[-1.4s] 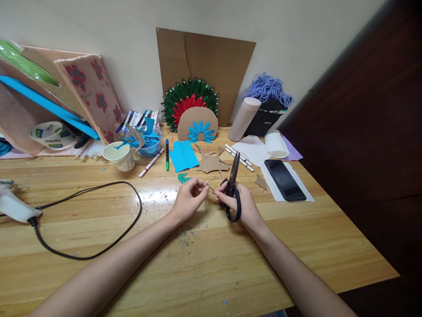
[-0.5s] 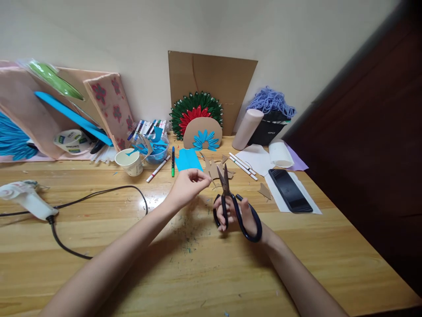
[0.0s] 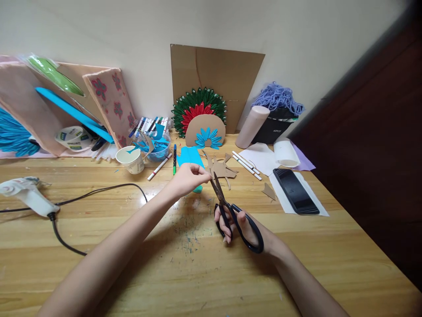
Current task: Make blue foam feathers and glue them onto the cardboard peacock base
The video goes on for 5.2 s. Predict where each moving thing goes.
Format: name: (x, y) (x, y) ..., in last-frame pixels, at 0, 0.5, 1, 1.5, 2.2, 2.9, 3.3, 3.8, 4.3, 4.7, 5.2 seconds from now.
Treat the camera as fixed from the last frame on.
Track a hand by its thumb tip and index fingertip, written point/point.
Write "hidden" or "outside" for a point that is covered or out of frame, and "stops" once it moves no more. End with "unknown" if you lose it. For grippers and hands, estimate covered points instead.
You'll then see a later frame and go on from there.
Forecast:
thin cardboard strip: (214, 178) (213, 178) (213, 177) (211, 177) (209, 175) (207, 172) stops
left hand: (210, 178)/(209, 181) (211, 177)/(208, 181) (211, 178)/(208, 181) (210, 177)/(207, 181) (208, 176)/(205, 180) (209, 171)/(206, 176) stops
right hand: (243, 213)/(216, 221) (242, 213)/(215, 220) (241, 213)/(216, 221) (237, 217)/(220, 224) (225, 220)/(219, 222) (214, 217)/(219, 220) (214, 216)/(220, 220) (220, 220)/(220, 223) (221, 217)/(219, 221) (217, 214)/(219, 221) (216, 214)/(219, 220)

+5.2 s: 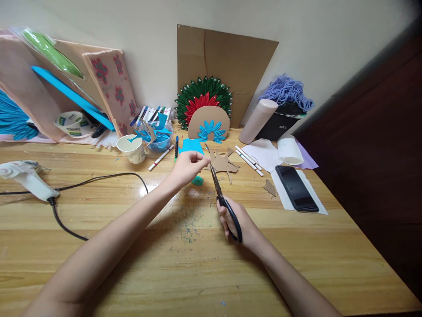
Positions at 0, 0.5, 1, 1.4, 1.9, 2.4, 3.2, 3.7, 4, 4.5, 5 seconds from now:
thin cardboard strip: (210, 162) (212, 164) (215, 164) (220, 173) (222, 175) (220, 175) (223, 179) stops
left hand: (212, 160)/(208, 167) (213, 162)/(209, 168) (217, 161)/(214, 168) (227, 174)/(218, 180) (231, 179)/(220, 184) (224, 176)/(218, 180) (231, 182)/(221, 185) stops
right hand: (217, 207)/(219, 213) (226, 209)/(218, 214) (227, 203)/(219, 210) (224, 203)/(222, 210) (225, 202)/(223, 210) (227, 202)/(221, 210) (226, 201)/(220, 209) (224, 202)/(219, 209) (222, 201)/(219, 209) (224, 204)/(218, 209) (218, 202)/(219, 208)

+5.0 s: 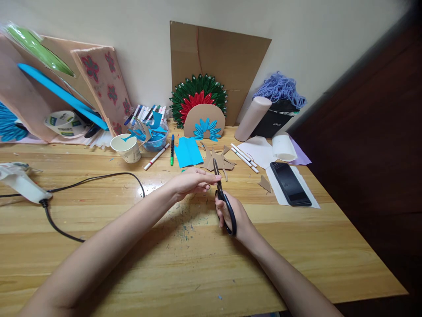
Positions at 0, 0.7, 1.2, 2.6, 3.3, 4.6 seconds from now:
black-handled scissors: (220, 192) (238, 183) (241, 181) (244, 180) (225, 192) (240, 189)
thin cardboard strip: (218, 177) (218, 179) (222, 196) (218, 178) (207, 165) (187, 168)
left hand: (226, 182)/(219, 183) (221, 183)/(214, 183) (221, 197)/(219, 198) (216, 180)/(215, 184) (206, 164)/(203, 169) (188, 166)/(185, 170)
right hand: (213, 199)/(215, 205) (251, 176)/(228, 192) (225, 183)/(224, 184) (229, 181)/(228, 186) (235, 186)/(213, 203) (227, 188)/(236, 199)

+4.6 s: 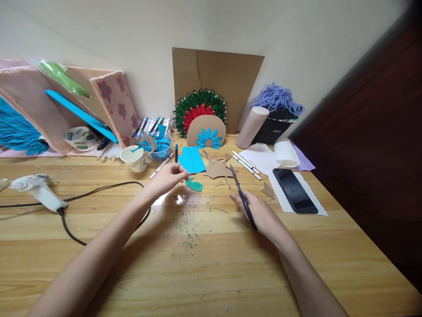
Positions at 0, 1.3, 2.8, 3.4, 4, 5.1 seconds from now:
black-handled scissors: (242, 196) (238, 192) (244, 192) (241, 185) (221, 192) (225, 190)
thin cardboard strip: (191, 176) (164, 188) stops
thin cardboard strip: hidden hidden (212, 194) (211, 201) stops
left hand: (191, 174)/(189, 178) (161, 188)/(162, 189) (207, 200)/(207, 202) (207, 202)/(207, 204) (210, 204)/(209, 205) (213, 209)/(211, 216)
right hand: (229, 196)/(238, 206) (228, 181)/(227, 179) (249, 201)/(254, 196) (232, 190)/(238, 191) (214, 203)/(221, 200) (215, 200)/(220, 196)

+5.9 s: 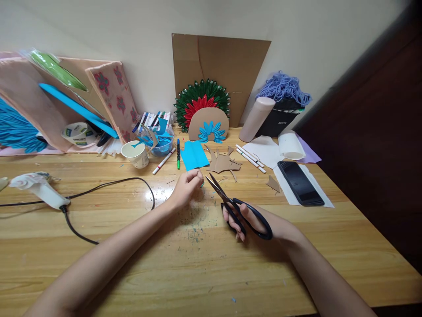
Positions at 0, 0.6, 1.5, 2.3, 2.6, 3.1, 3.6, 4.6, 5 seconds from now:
black-handled scissors: (229, 203) (228, 203) (226, 201) (229, 195) (234, 192) (278, 169) (266, 172) (261, 179) (266, 180)
thin cardboard strip: (200, 172) (205, 175) (205, 175) (171, 184) stops
curved cardboard sliver: hidden hidden hidden hidden hidden hidden (232, 164) (231, 171) (234, 173)
left hand: (203, 178)/(197, 185) (205, 182)/(199, 187) (205, 181)/(201, 186) (171, 184)/(164, 187) (170, 173)/(164, 181) (227, 170)/(224, 171) (232, 158)/(230, 161) (228, 176)/(230, 168) (234, 176)/(231, 179)
right hand: (241, 207)/(228, 222) (239, 205)/(229, 219) (231, 205)/(229, 216) (240, 188)/(227, 210) (247, 184)/(230, 206) (295, 162)/(264, 178) (278, 164)/(252, 179) (239, 179)/(239, 181) (241, 177)/(242, 178)

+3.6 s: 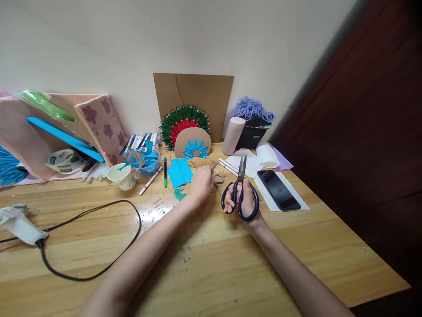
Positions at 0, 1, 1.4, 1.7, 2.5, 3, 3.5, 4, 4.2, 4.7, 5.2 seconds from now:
black-handled scissors: (240, 185) (237, 191) (241, 192) (236, 191) (216, 205) (214, 207) (214, 209) (222, 201) (223, 199) stops
curved cardboard sliver: (215, 179) (210, 186) (214, 188) (212, 186) (205, 185) (209, 186) (209, 186) (202, 187) (183, 172) stops
left hand: (214, 173)/(213, 176) (207, 192)/(210, 184) (213, 191)/(212, 193) (209, 188)/(206, 191) (201, 183)/(201, 185) (207, 184)/(205, 187) (208, 186)/(205, 190) (199, 183)/(200, 185) (185, 172)/(184, 171) (182, 171)/(181, 173) (185, 168)/(186, 171)
right hand: (247, 177)/(231, 192) (218, 193)/(219, 195) (220, 191)/(222, 192) (225, 186)/(221, 192) (222, 203)/(211, 219) (218, 206)/(209, 221) (212, 209)/(210, 221) (230, 196)/(216, 212) (230, 195)/(217, 211) stops

